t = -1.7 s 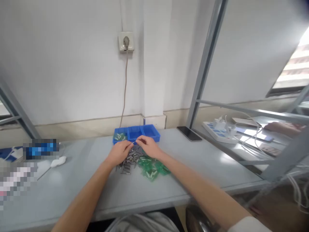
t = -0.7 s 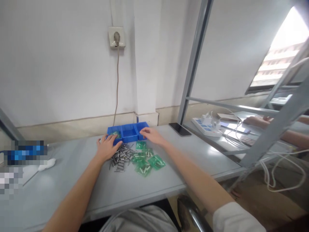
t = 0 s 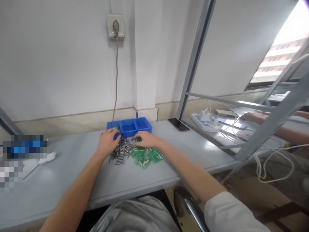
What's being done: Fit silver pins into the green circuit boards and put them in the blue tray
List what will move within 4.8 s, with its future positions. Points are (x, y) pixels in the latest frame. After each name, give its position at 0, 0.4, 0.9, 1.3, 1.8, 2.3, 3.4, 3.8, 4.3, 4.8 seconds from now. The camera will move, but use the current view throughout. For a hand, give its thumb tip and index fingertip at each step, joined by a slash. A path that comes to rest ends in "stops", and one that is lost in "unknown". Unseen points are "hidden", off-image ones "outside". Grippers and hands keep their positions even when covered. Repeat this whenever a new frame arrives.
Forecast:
small green packet with pins: (138, 140) (140, 139) (140, 139) (134, 136) (130, 135) (127, 133) (113, 130) stops
left hand: (120, 136)/(120, 134) (120, 136)/(120, 134) (121, 136)/(122, 135) (124, 137)/(124, 134) (128, 138)/(126, 142) (126, 137)/(128, 132) (114, 133)/(111, 132) (119, 137)/(116, 132) (121, 135)/(122, 133) (126, 140)/(127, 141)
right hand: (134, 145)/(133, 141) (137, 142)/(136, 142) (139, 143)/(137, 141) (136, 132)/(136, 132) (131, 132)/(131, 133) (130, 135)/(128, 132) (130, 147)/(128, 144) (130, 147)/(128, 147) (131, 145)/(126, 145) (131, 138)/(128, 137)

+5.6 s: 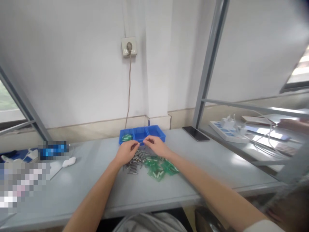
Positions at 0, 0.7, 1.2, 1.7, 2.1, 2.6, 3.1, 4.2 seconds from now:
silver pin: (141, 143) (151, 136) hidden hidden hidden hidden hidden hidden
small green packet with pins: hidden (162, 157) (162, 157) (163, 155) (147, 142) (140, 138) (137, 138) (127, 137)
left hand: (139, 145)/(139, 146) (136, 145)/(137, 146) (136, 146)/(137, 147) (137, 146)/(137, 147) (139, 145)/(140, 142) (137, 141)/(138, 138) (137, 141)/(136, 139) (131, 141)/(131, 141)
right hand: (143, 141)/(144, 144) (152, 132)/(156, 137) (155, 131)/(155, 136) (159, 154)/(160, 150) (148, 137)/(151, 139) (142, 145)/(141, 143) (141, 149)/(138, 143) (145, 156)/(141, 155)

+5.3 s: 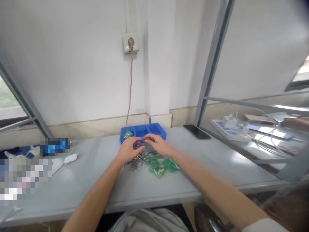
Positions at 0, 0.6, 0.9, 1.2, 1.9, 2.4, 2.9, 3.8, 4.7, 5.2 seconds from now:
silver pin: (143, 140) (141, 140) (141, 141) (143, 143) (144, 141) (141, 130) hidden hidden hidden hidden
left hand: (143, 147)/(143, 140) (143, 143)/(142, 142) (143, 144)/(141, 143) (145, 146)/(143, 144) (143, 144)/(143, 143) (134, 139)/(134, 139) (141, 144)/(138, 137) (141, 145)/(138, 137) (137, 142)/(135, 136) (130, 138)/(130, 135)
right hand: (145, 140)/(143, 140) (144, 144)/(141, 136) (144, 145)/(141, 139) (144, 146)/(143, 144) (144, 144)/(143, 143) (143, 132)/(140, 129) (139, 132)/(137, 132) (139, 129)/(137, 129) (140, 126)/(136, 125) (149, 147)/(144, 148)

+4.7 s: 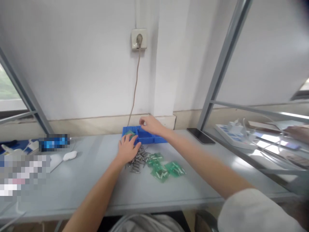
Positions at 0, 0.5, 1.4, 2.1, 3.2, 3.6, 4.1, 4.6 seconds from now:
silver pin: hidden (143, 145) (146, 145) (153, 137) (159, 133) hidden hidden hidden
small green packet with pins: (156, 157) (156, 157) (156, 157) (156, 157) (156, 157) (156, 157) (157, 154) (159, 148)
left hand: (140, 143)/(138, 136) (133, 137)/(133, 134) (144, 147)/(142, 152) (142, 142)/(142, 141) (143, 142)/(142, 144) (142, 142)/(142, 144) (143, 142)/(142, 145) (144, 144)/(143, 146)
right hand: (143, 126)/(139, 125) (151, 148)/(146, 149) (147, 150)/(143, 145) (151, 136)/(150, 137) (159, 132)/(160, 139) (151, 152)/(152, 150) (157, 157)/(156, 151) (157, 143)/(154, 142)

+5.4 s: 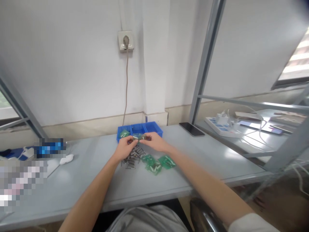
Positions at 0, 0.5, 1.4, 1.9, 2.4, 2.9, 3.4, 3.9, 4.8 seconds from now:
small green packet with pins: (139, 137) (136, 135) (126, 134) stops
small green packet with pins: (147, 159) (147, 159) (147, 157) (145, 148) (141, 135) (138, 135) (139, 137) (140, 136) (121, 128)
left hand: (138, 141)/(134, 146) (135, 138)/(135, 141) (130, 139)/(128, 136) (132, 141)/(130, 134) (137, 139)/(137, 139) (137, 141)/(137, 143) (138, 142)/(137, 143) (139, 141)/(137, 142) (118, 129)/(118, 128)
right hand: (140, 141)/(144, 143) (140, 140)/(141, 141) (150, 161)/(149, 157) (149, 147)/(147, 148) (144, 134)/(146, 137) (138, 141)/(140, 143) (139, 142)/(141, 144) (138, 144)/(140, 146) (153, 168)/(151, 161)

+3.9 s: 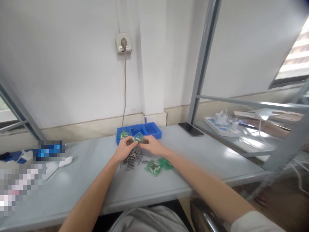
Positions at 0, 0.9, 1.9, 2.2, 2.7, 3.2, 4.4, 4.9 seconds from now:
small green packet with pins: (139, 137) (120, 129) (125, 135) stops
small green packet with pins: (154, 168) (154, 166) (147, 154) (146, 151) (141, 142) (137, 136) (116, 131) (119, 130)
left hand: (138, 142)/(136, 143) (117, 130)/(117, 129) (124, 135)/(127, 137) (124, 134)/(125, 131) (142, 142)/(140, 146) (138, 140)/(138, 142) (117, 133)/(113, 131) (119, 133)/(118, 130)
right hand: (137, 145)/(139, 147) (153, 169)/(151, 162) (147, 151)/(150, 151) (146, 148)/(148, 148) (140, 137)/(143, 137) (140, 139)/(141, 141) (143, 136)/(142, 136) (143, 138)/(141, 138)

